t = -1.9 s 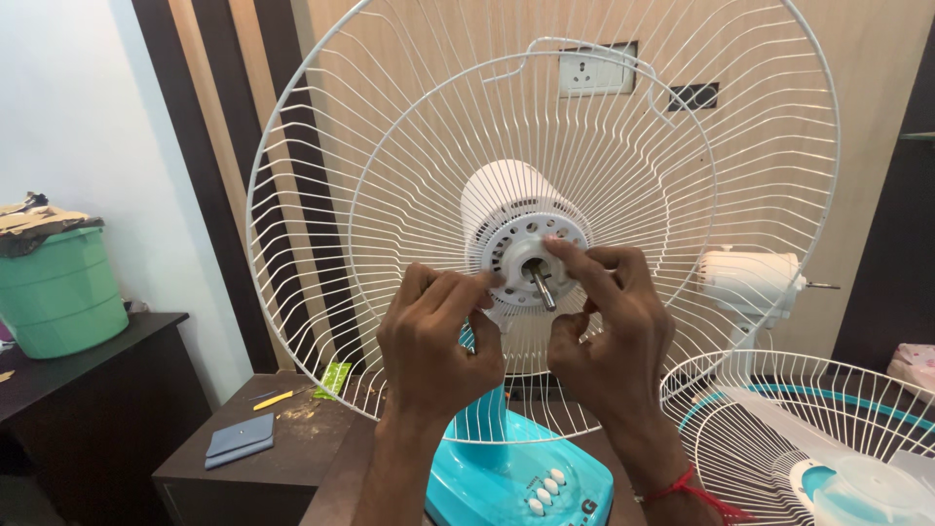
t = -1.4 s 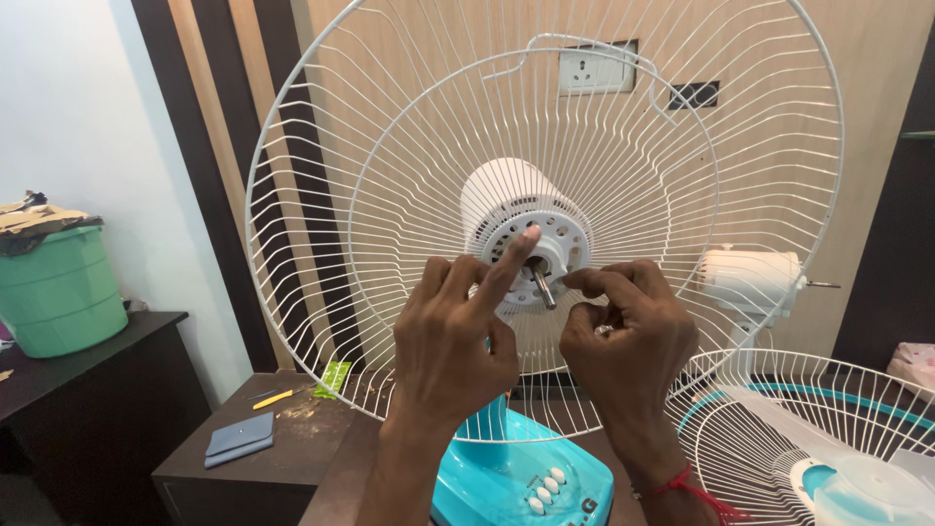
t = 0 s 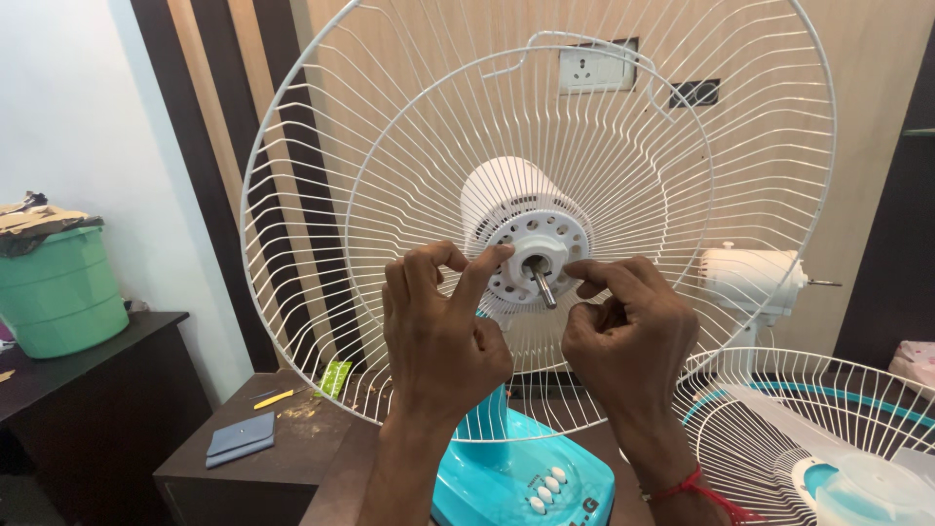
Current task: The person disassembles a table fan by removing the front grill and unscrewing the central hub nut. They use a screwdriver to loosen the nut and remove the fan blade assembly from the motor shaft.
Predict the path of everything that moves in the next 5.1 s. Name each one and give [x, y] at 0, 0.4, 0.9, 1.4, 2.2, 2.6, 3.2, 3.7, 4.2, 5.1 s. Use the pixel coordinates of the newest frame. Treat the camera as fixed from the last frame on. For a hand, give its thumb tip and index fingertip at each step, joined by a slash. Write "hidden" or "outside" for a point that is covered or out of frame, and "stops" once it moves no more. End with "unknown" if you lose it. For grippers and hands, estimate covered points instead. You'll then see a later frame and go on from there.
left hand: [469, 322]/[499, 246] [467, 318]/[494, 271] [473, 324]/[526, 234] [468, 319]/[494, 261] [479, 317]/[517, 230] [515, 301]/[509, 233] [523, 300]/[496, 241] [528, 303]/[492, 286] [516, 304]/[516, 226] [524, 306]/[492, 283]
right hand: [591, 308]/[573, 266] [582, 312]/[559, 242] [586, 306]/[564, 285] [589, 311]/[573, 254] [541, 299]/[569, 240] [518, 296]/[559, 244] [530, 297]/[564, 236] [524, 298]/[547, 238] [498, 303]/[565, 245] [544, 282]/[596, 242]

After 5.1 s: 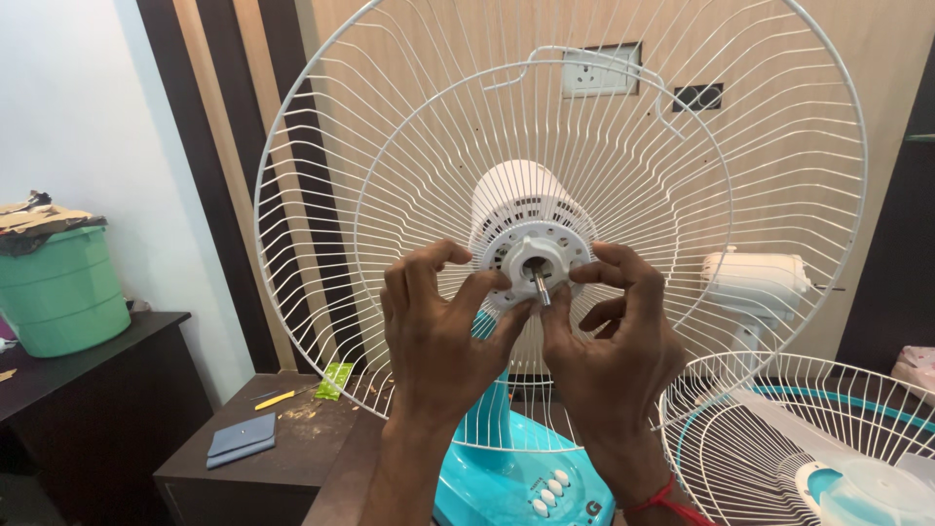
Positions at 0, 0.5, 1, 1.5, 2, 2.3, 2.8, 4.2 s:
white plastic ring nut: [536, 269] [537, 267] [540, 268] [542, 269] [540, 273] [539, 274] [551, 286] [628, 278]
left hand: [531, 309]/[499, 286] [532, 304]/[504, 230] [535, 303]/[520, 237] [541, 284]/[498, 257] [517, 308]/[503, 289] [517, 309]/[495, 278] [523, 313]/[505, 260] [525, 278]/[515, 265]
right hand: [551, 285]/[603, 246] [554, 293]/[595, 248] [551, 294]/[596, 243] [526, 293]/[578, 247] [512, 302]/[565, 245] [517, 302]/[561, 253] [535, 311]/[583, 262] [614, 290]/[632, 264]

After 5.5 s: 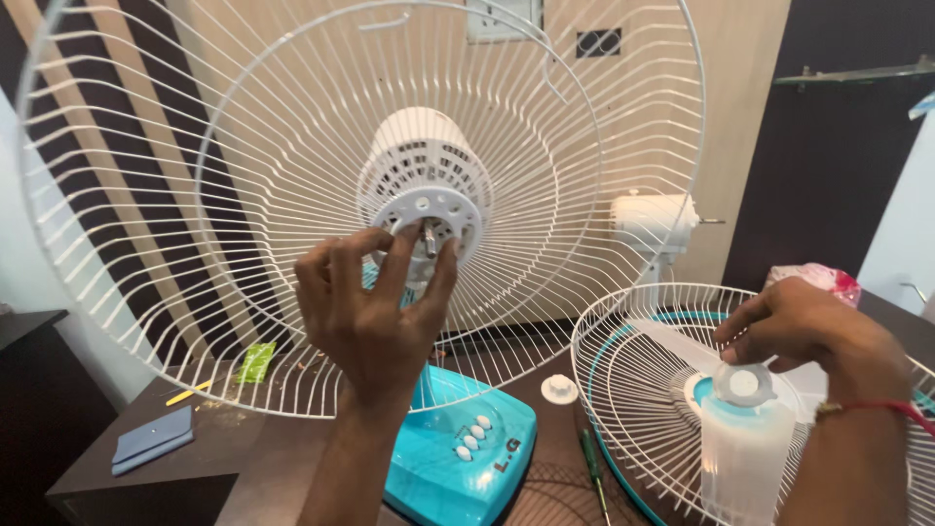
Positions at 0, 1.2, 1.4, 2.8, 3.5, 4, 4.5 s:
white wire rear fan grill: [416, 205] [421, 201] [420, 201] [411, 201] [429, 210] [402, 224] [466, 234]
white plastic ring nut: [742, 383] [670, 424] stops
left hand: [447, 242]/[411, 229] [445, 239]/[406, 227] [443, 240]/[405, 227] [440, 238]/[409, 226] [419, 262]/[364, 232] [22, 230]/[136, 215] [70, 315]/[175, 226]
right hand: [735, 355]/[726, 338] [746, 350]/[751, 353] [735, 353]/[746, 357] [657, 246]/[708, 154] [610, 226]/[616, 220] [617, 201]/[631, 193] [704, 186]/[725, 169]

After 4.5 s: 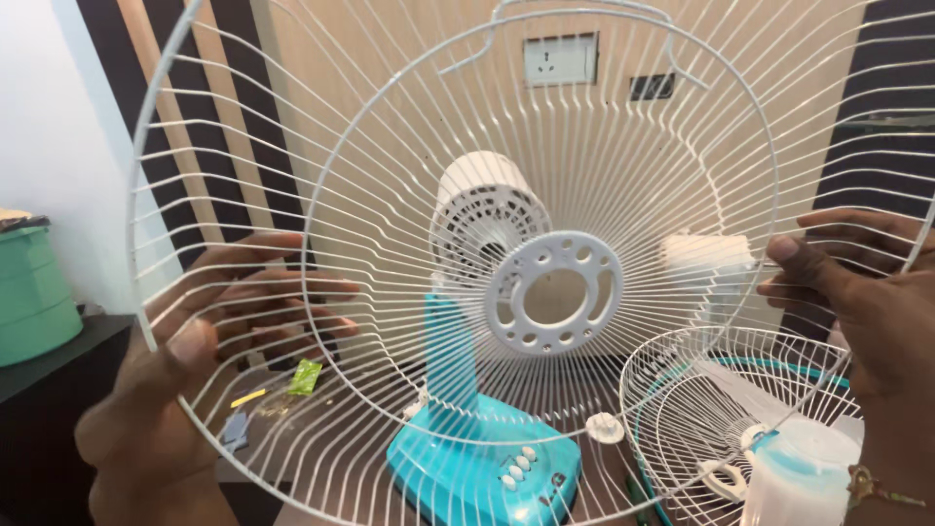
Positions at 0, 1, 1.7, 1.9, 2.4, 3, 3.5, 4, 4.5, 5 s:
white wire rear fan grill: [552, 275] [909, 333] [880, 419] [865, 433] [853, 447] [839, 462] [828, 453] [839, 459] [825, 457] [825, 457]
left hand: [225, 322]/[291, 246] [593, 320]/[614, 268] [638, 338]/[662, 354] [647, 366]/[652, 371] [640, 403]/[627, 356] [652, 426]/[634, 368] [641, 430]/[628, 382] [659, 420]/[631, 372] [648, 358]/[646, 348] [605, 314]/[605, 303]
right hand: [778, 238]/[801, 222] outside outside outside outside outside outside outside [845, 362]/[857, 357] [727, 353]/[735, 338]

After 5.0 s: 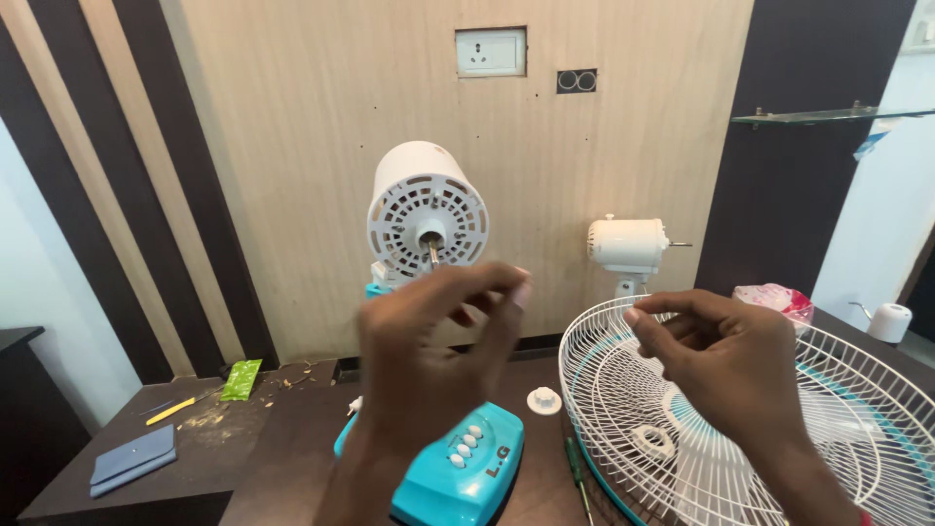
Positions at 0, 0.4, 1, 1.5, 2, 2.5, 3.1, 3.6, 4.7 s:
green screwdriver: [579, 475] [579, 475] [579, 475] [561, 430] [543, 387] [602, 253] [536, 232] [495, 234] [525, 222]
turquoise table fan body with white motor: [416, 270] [416, 270] [416, 270] [416, 270] [416, 270] [416, 270] [416, 270] [407, 360] [413, 370]
left hand: [517, 291]/[516, 281] [330, 229]/[319, 215] [383, 276]/[358, 217] [394, 279]/[383, 230] [401, 276]/[386, 227] [402, 279]/[381, 228] [411, 294]/[376, 238] [442, 314]/[411, 279] [437, 371]/[424, 296]
right hand: [637, 321]/[643, 307] [570, 314]/[577, 302] [541, 433]/[547, 412] [570, 471]/[572, 460] [539, 391]/[552, 348] [609, 246]/[602, 230] [544, 214]/[530, 239] [491, 253]/[505, 242] [520, 243]/[534, 226]

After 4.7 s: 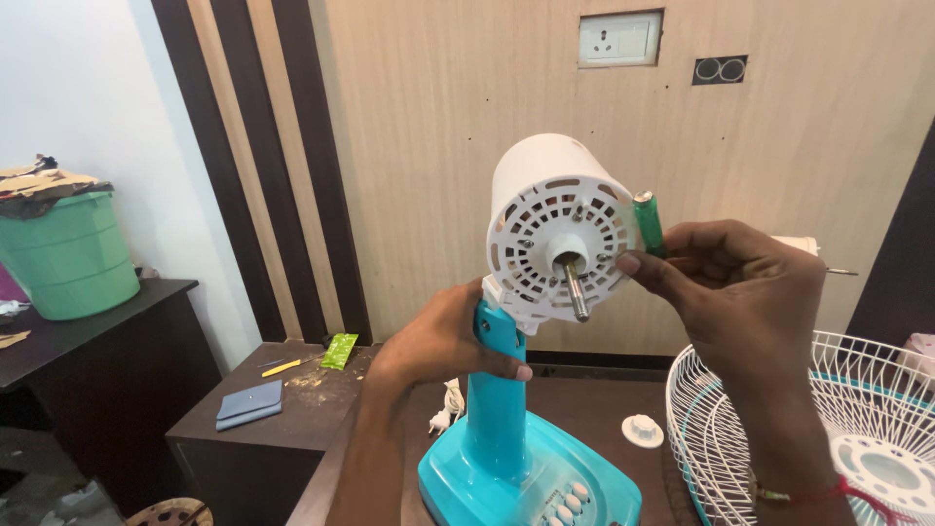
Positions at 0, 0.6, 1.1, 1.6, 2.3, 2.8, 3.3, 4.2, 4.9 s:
green screwdriver: [650, 234] [649, 229] [819, 200] [737, 296] [682, 285] [655, 315] [675, 288] [669, 274] [658, 275]
turquoise table fan body with white motor: [497, 380] [498, 372] [506, 373] [506, 373] [506, 373] [513, 381] [517, 392] stops
left hand: [520, 383]/[514, 299] [527, 371]/[516, 294] [529, 268]/[467, 153] [538, 250]/[481, 193] [559, 259]/[485, 175] [559, 265]/[502, 182] [565, 260]/[527, 169] stops
right hand: [636, 256]/[655, 238] [628, 252]/[647, 237] [773, 202]/[770, 196] [686, 279]/[692, 249] [637, 276]/[640, 248] [593, 292]/[610, 256] [615, 269]/[641, 251] [620, 264]/[668, 241] [619, 274]/[727, 271]

